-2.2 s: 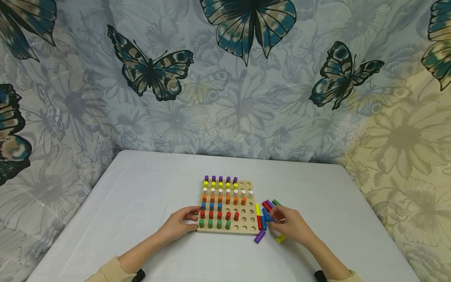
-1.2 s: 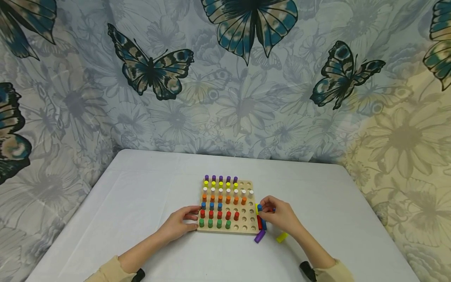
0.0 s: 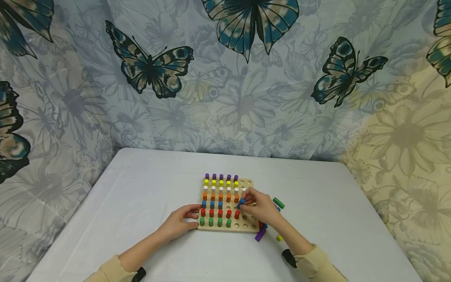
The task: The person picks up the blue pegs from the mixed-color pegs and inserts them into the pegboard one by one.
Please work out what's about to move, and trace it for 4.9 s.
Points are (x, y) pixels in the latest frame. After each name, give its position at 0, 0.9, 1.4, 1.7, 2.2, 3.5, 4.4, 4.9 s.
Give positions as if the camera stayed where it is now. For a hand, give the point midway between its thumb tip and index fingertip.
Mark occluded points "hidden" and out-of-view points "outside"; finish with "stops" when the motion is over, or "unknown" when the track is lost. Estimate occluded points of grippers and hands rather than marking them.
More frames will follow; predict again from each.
blue wooden peg: (241, 203) (230, 204) stops
right hand: (247, 205) (237, 205) (235, 206) (235, 206) (237, 206) (269, 209) (280, 213) (280, 216)

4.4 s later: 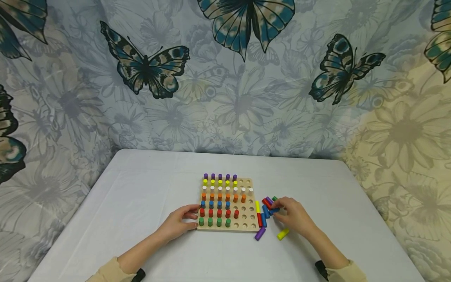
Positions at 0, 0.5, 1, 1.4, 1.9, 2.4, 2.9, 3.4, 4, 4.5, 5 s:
blue wooden peg: (273, 211) (275, 212) (275, 214) (276, 214) (276, 214) (272, 212) (266, 208) (257, 204) (246, 205) (240, 206) (237, 204)
right hand: (279, 212) (280, 215) (280, 216) (280, 217) (280, 217) (277, 215) (273, 210) (263, 207) (252, 207) (246, 207) (244, 206)

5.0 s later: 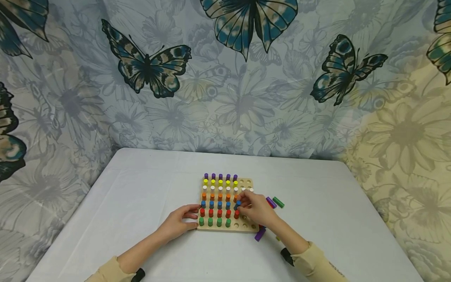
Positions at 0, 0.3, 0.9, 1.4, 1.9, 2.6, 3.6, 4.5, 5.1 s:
blue wooden peg: (265, 223) (265, 223) (265, 223) (265, 223) (265, 223) (265, 223) (265, 220) (267, 218) (265, 214)
right hand: (244, 206) (244, 207) (246, 208) (255, 206) (265, 209) (269, 215) (270, 221) (272, 221) (269, 217)

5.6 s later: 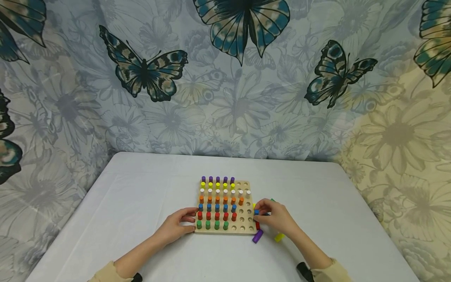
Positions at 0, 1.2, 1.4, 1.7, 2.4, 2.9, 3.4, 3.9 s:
blue wooden peg: (256, 212) (243, 208) stops
right hand: (261, 215) (250, 210) (249, 209) (249, 209) (251, 210) (263, 211) (271, 212) (272, 214)

